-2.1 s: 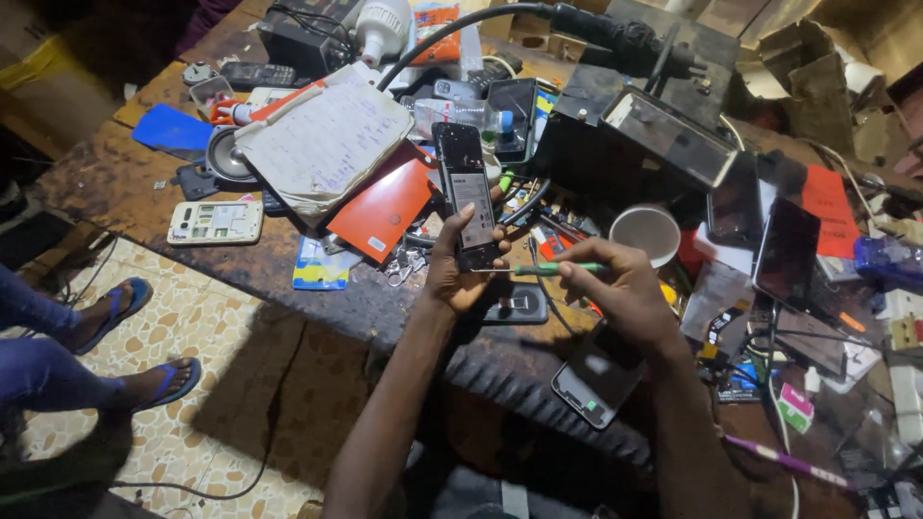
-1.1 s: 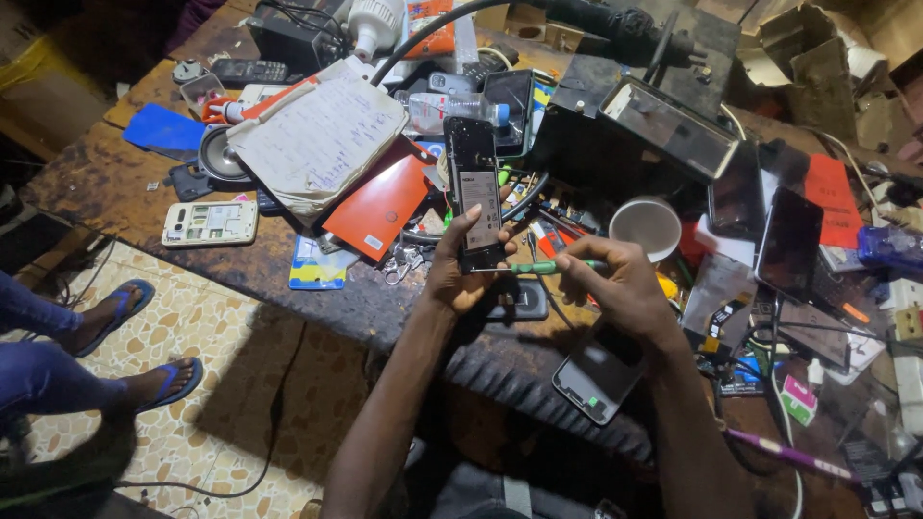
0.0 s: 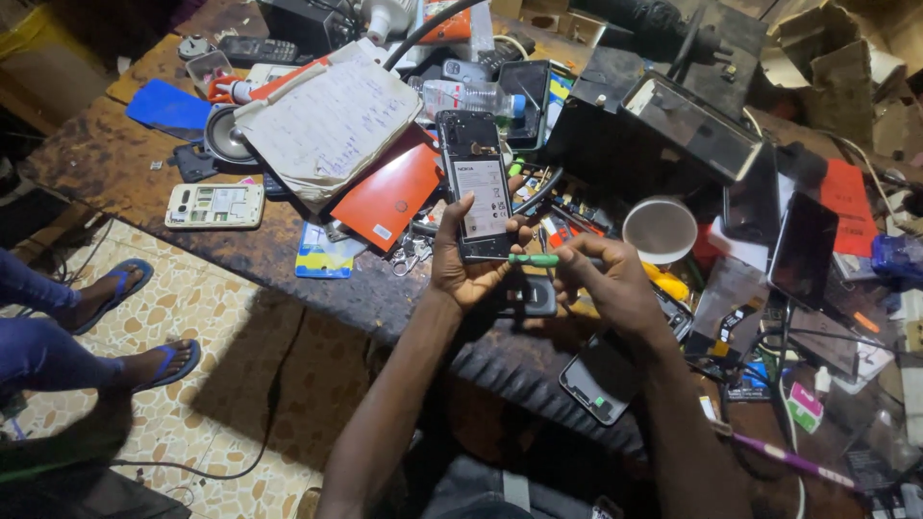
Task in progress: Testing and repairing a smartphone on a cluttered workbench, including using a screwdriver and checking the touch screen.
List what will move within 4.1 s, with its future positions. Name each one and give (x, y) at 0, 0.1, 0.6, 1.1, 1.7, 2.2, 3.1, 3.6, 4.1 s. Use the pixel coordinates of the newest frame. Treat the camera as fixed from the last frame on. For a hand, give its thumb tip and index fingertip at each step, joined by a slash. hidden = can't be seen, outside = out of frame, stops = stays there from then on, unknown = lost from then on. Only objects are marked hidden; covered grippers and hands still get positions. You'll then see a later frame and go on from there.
black smartphone with its back cover off: (476, 185) (476, 186) (476, 185) (497, 177) (516, 185) (546, 204) (576, 204) stops
green-handled screwdriver: (538, 259) (536, 261) (534, 261) (593, 245) (575, 248) hidden hidden hidden hidden
left hand: (470, 198)/(516, 184) (470, 198)/(516, 184) (471, 197)/(516, 182) (534, 229)/(477, 167) (549, 238)/(477, 173) (552, 233)/(512, 188) (529, 241)/(543, 197) (532, 237)/(541, 195) (544, 244)/(544, 197)
right hand: (561, 249)/(551, 267) (557, 250)/(549, 267) (559, 249)/(548, 265) (626, 230)/(619, 253) (594, 252)/(590, 243) (543, 238)/(528, 226) (577, 245)/(572, 210) (581, 262)/(568, 219) (569, 256)/(566, 217)

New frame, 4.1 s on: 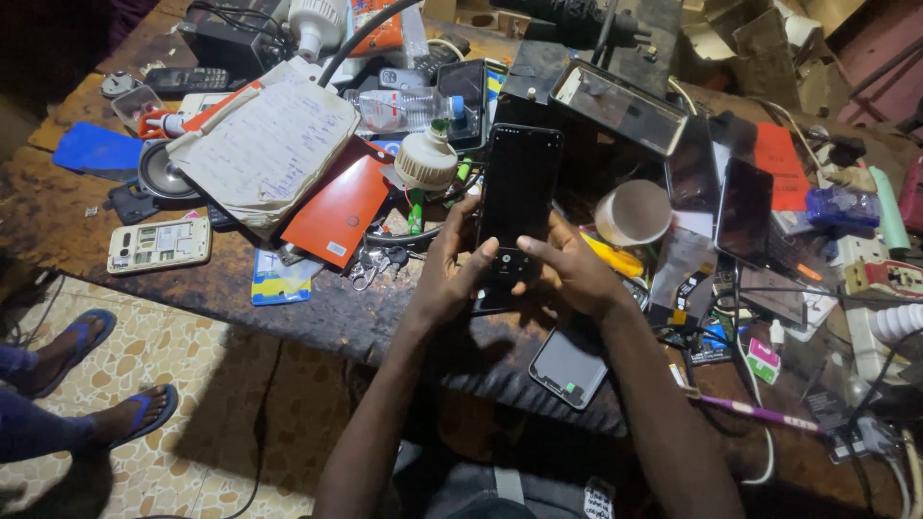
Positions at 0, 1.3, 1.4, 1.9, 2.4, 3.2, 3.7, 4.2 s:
black smartphone with its back cover off: (518, 203) (498, 217) stops
left hand: (487, 243)/(483, 196) (458, 220)/(483, 207) (454, 219)/(478, 206) (454, 217)/(480, 206) (455, 220)/(478, 209) (454, 220)/(480, 210) (441, 216)/(480, 206) (438, 228)/(479, 203)
right hand: (518, 250)/(512, 212) (486, 263)/(502, 210) (465, 276)/(502, 212) (491, 274)/(498, 210) (475, 283)/(477, 248) (494, 246)/(489, 255) (492, 267)/(492, 246) (484, 257)/(491, 224)

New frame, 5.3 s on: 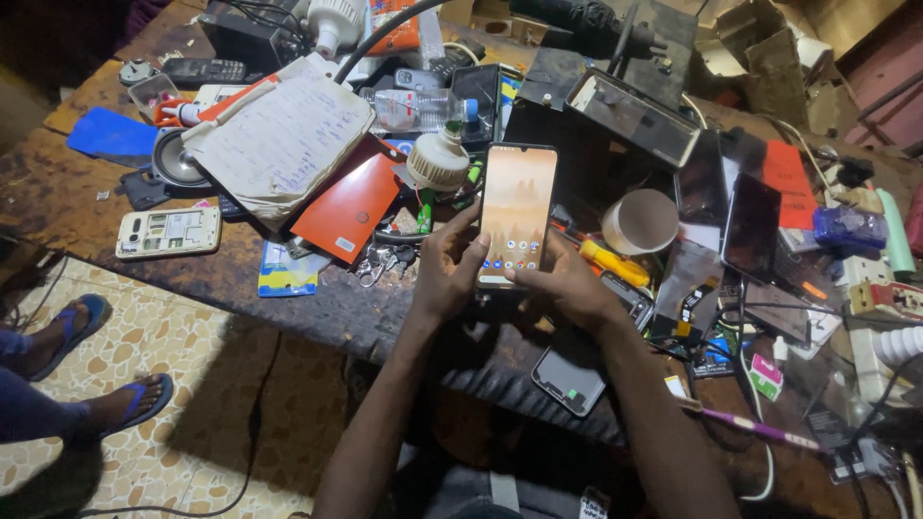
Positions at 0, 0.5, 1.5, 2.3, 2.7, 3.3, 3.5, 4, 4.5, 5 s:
right hand: (504, 283)/(506, 241) (510, 266)/(504, 235) (513, 252)/(503, 230) (511, 263)/(503, 241) (509, 264)/(502, 239) (496, 286)/(509, 240) (504, 268)/(503, 229) (518, 259)/(509, 218) (513, 256)/(506, 208) (514, 258)/(508, 207)

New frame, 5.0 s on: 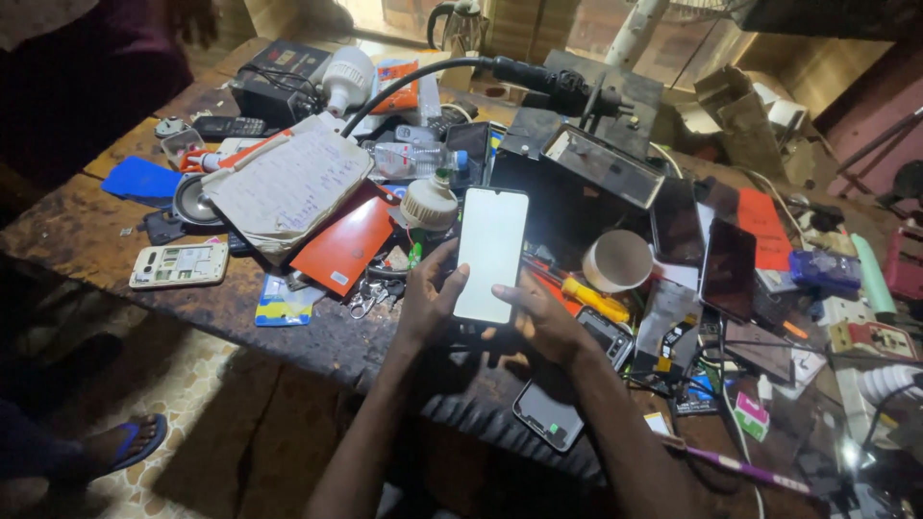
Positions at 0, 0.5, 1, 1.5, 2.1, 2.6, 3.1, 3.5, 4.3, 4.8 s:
black smartphone with its back cover off: (490, 257) (490, 255) (490, 255) (489, 256) (481, 263) (479, 266) (495, 255) (473, 269) (483, 261) (481, 261)
left hand: (466, 267)/(472, 238) (462, 261)/(480, 236) (459, 263)/(479, 237) (466, 255)/(477, 240) (472, 233)/(469, 219) (453, 224)/(470, 226) (460, 228)/(482, 235) (433, 215)/(463, 247) (447, 232)/(474, 203) (436, 230)/(471, 193)
right hand: (489, 287)/(487, 242) (507, 261)/(479, 255) (512, 256)/(489, 254) (486, 257)/(486, 270) (474, 258)/(485, 279) (490, 279)/(490, 248) (513, 256)/(497, 250) (495, 280)/(481, 263) (483, 291)/(488, 250) (502, 264)/(491, 252)

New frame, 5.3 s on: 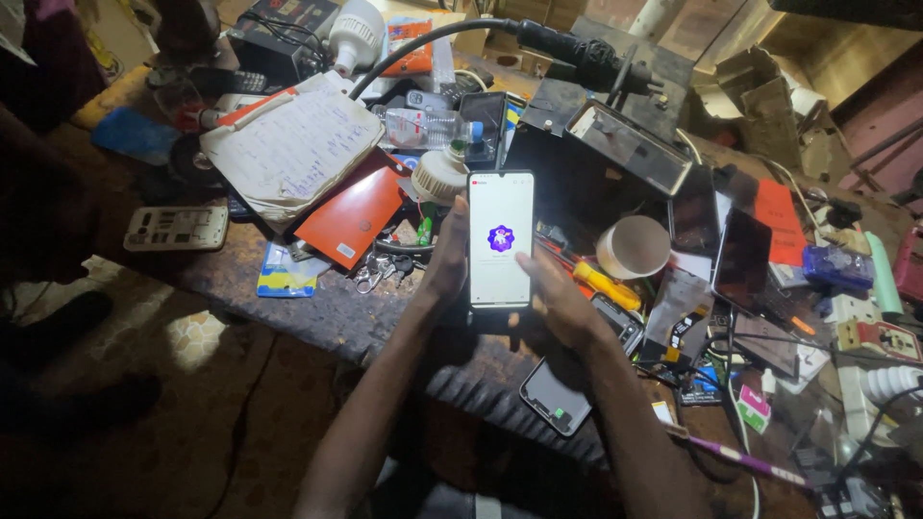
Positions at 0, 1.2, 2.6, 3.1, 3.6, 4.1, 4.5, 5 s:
black smartphone with its back cover off: (500, 241) (501, 240) (501, 219) (459, 193) (413, 198) (375, 225) (420, 227) (450, 206)
green-handled screwdriver: hidden hidden hidden (531, 292) (517, 280) (525, 285) (527, 277) (502, 248)
left hand: (463, 206)/(497, 176) (475, 201)/(496, 178) (547, 252)/(478, 173) (451, 196)/(484, 181) (391, 211)/(446, 187) (353, 242)/(411, 228) (452, 274)/(390, 208) (493, 237)/(437, 203)
right hand: (510, 251)/(496, 230) (507, 264)/(502, 224) (508, 279)/(500, 267) (586, 238)/(575, 216) (522, 298)/(522, 272) (527, 292)/(522, 267) (523, 298)/(517, 282) (488, 262)/(486, 244)

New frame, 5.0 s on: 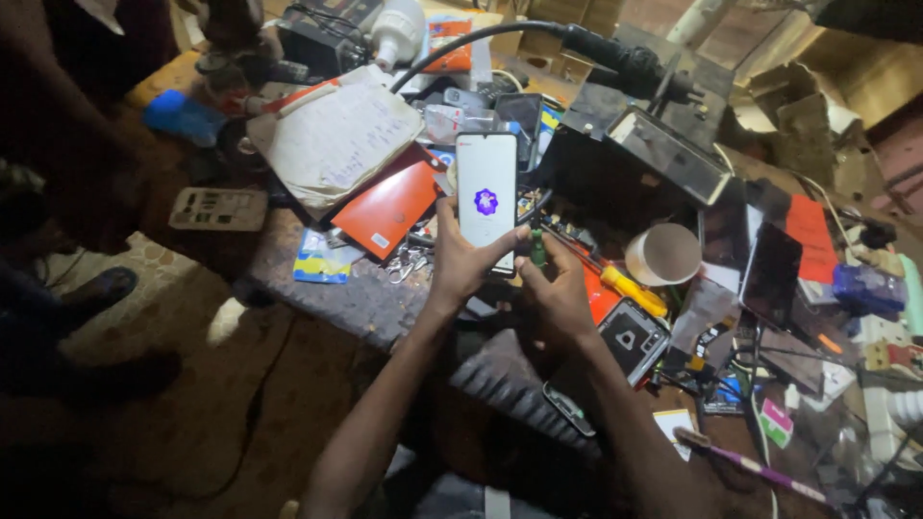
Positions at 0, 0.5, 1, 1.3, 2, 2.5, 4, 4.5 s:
black smartphone with its back cover off: (486, 203) (504, 205) (506, 210) (508, 210) (508, 211) (521, 212) (487, 235) (509, 252)
green-handled screwdriver: (537, 247) (549, 236) (544, 227) (547, 226) (545, 249) (555, 245) (570, 263) (569, 261)
left hand: (528, 235)/(473, 200) (482, 203)/(494, 183) (465, 219)/(495, 192) (466, 220)/(499, 193) (470, 226)/(500, 199) (488, 230)/(510, 198) (427, 217)/(517, 224) (458, 211)/(534, 225)
right hand: (520, 260)/(519, 242) (530, 246)/(524, 250) (526, 242)/(517, 250) (533, 242)/(519, 249) (524, 251)/(528, 246) (512, 247)/(532, 245) (538, 255)/(537, 254) (546, 256)/(532, 236)

